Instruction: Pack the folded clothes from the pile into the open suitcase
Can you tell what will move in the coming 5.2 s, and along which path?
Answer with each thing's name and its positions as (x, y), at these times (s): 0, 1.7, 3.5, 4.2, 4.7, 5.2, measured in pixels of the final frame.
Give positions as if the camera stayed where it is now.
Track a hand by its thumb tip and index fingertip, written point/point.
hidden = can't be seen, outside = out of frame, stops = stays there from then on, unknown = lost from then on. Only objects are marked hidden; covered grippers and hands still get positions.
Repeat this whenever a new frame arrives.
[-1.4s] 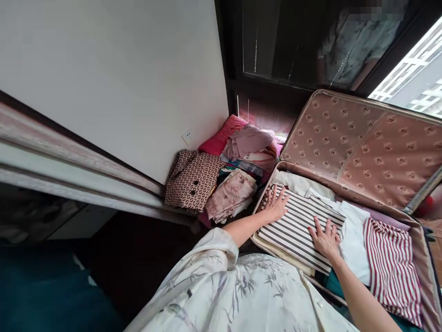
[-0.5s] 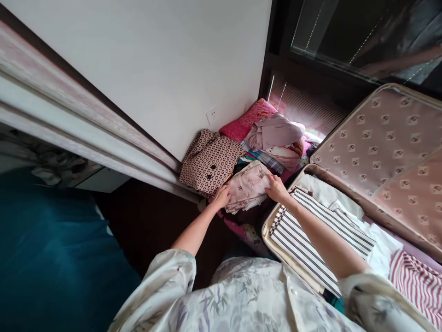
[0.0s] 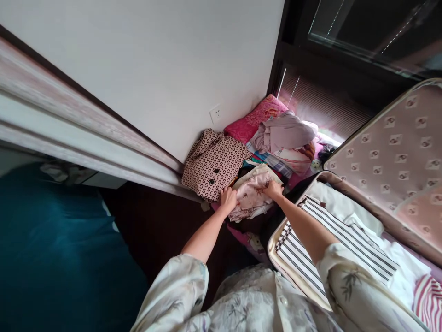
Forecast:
pale pink floral garment: (251, 195) (350, 234) (347, 212) stops
cream folded garment: (257, 172) (257, 172) (251, 193) (251, 193) (257, 187) (345, 271)
left hand: (238, 201)/(235, 195) (322, 225)/(324, 220) (235, 202)/(232, 202) unknown

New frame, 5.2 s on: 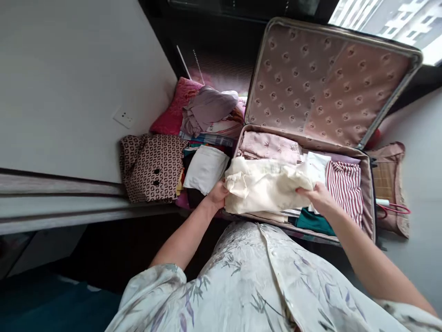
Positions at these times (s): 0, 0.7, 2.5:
cream folded garment: (266, 185) (271, 200) (260, 200)
left hand: (243, 181)/(242, 180) (245, 189)/(241, 177) (197, 162)/(194, 158)
right hand: (293, 189)/(291, 185) (295, 203)/(295, 194) (269, 196)/(269, 183)

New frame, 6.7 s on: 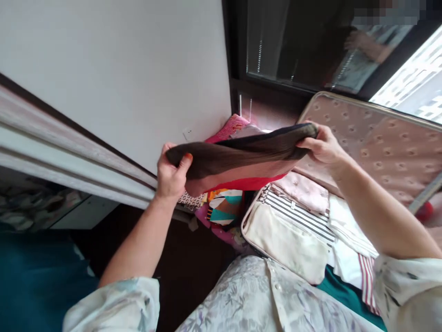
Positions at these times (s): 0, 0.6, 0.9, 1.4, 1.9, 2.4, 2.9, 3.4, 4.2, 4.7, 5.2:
red, brown and black sweater: (238, 161) (430, 214) outside (350, 260) (343, 254) (342, 249) (351, 271) (409, 277) outside outside hidden
left hand: (195, 151)/(184, 150) (407, 119)/(372, 121) (410, 220)/(386, 198) (306, 252)/(308, 257) (310, 245)/(314, 237) (360, 271)/(350, 263) (368, 287)/(346, 274) (431, 257)/(348, 213) unknown
right hand: (293, 144)/(296, 136) outside outside (394, 323)/(380, 304) (391, 263)/(387, 254) (377, 252)/(375, 250) unknown

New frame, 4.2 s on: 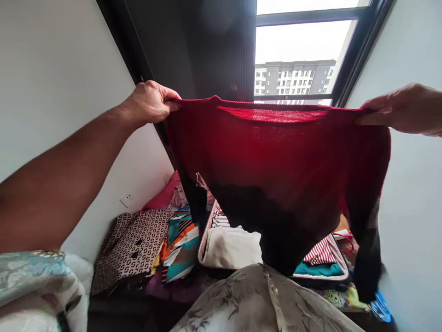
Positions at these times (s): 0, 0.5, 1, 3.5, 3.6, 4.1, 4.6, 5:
red, brown and black sweater: (276, 175) (269, 169) (274, 157) (249, 228) (248, 227) (260, 213) (300, 243) (300, 237)
left hand: (181, 108)/(183, 107) (197, 118)/(203, 115) (218, 110)/(223, 96) (240, 223)/(236, 221) (240, 225)/(236, 222) (249, 206)/(247, 202) (283, 253)/(279, 244) (285, 255)/(285, 231)
right hand: (344, 119)/(354, 120) (354, 114)/(361, 126) (329, 105)/(333, 100) (267, 229)/(270, 229) (266, 230)/(268, 229) (277, 209)/(278, 203) (329, 252)/(328, 242) (314, 261)/(312, 240)

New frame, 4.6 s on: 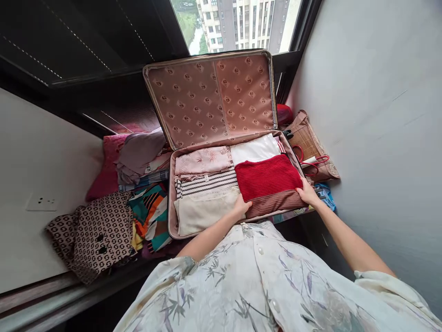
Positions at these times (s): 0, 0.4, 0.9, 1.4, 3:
teal and orange patterned garment: (150, 216) (150, 216) (150, 216) (150, 216) (131, 194)
left hand: (255, 201)/(251, 192) (257, 202)/(255, 181) (255, 204)/(257, 176) (150, 229)/(149, 225) (132, 240)/(134, 225)
right hand: (297, 186)/(296, 177) (284, 196)/(282, 180) (282, 198)/(277, 179) (262, 192)/(264, 178) unknown

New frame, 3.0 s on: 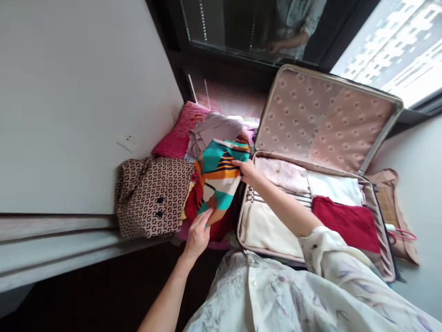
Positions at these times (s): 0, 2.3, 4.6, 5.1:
teal and orange patterned garment: (221, 177) (286, 206) stops
bright red shirt: (196, 205) (209, 202) (331, 205) (341, 213)
left hand: (205, 224)/(213, 209) (205, 220)/(204, 219) (307, 212)/(300, 204) (316, 205)/(309, 202)

